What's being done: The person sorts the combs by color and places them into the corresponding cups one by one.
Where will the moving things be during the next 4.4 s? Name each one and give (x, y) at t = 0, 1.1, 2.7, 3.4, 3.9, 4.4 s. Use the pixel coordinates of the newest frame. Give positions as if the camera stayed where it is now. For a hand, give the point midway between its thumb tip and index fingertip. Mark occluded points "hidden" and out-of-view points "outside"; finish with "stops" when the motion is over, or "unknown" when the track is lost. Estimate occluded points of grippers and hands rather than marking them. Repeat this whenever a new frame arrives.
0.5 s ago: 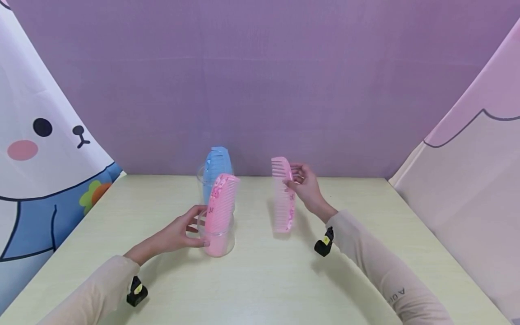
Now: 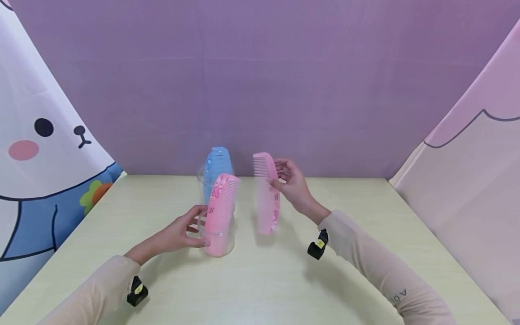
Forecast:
pink comb with floral print: (267, 193) (236, 174) (222, 208) stops
right hand: (270, 172) (243, 158) (230, 189) stops

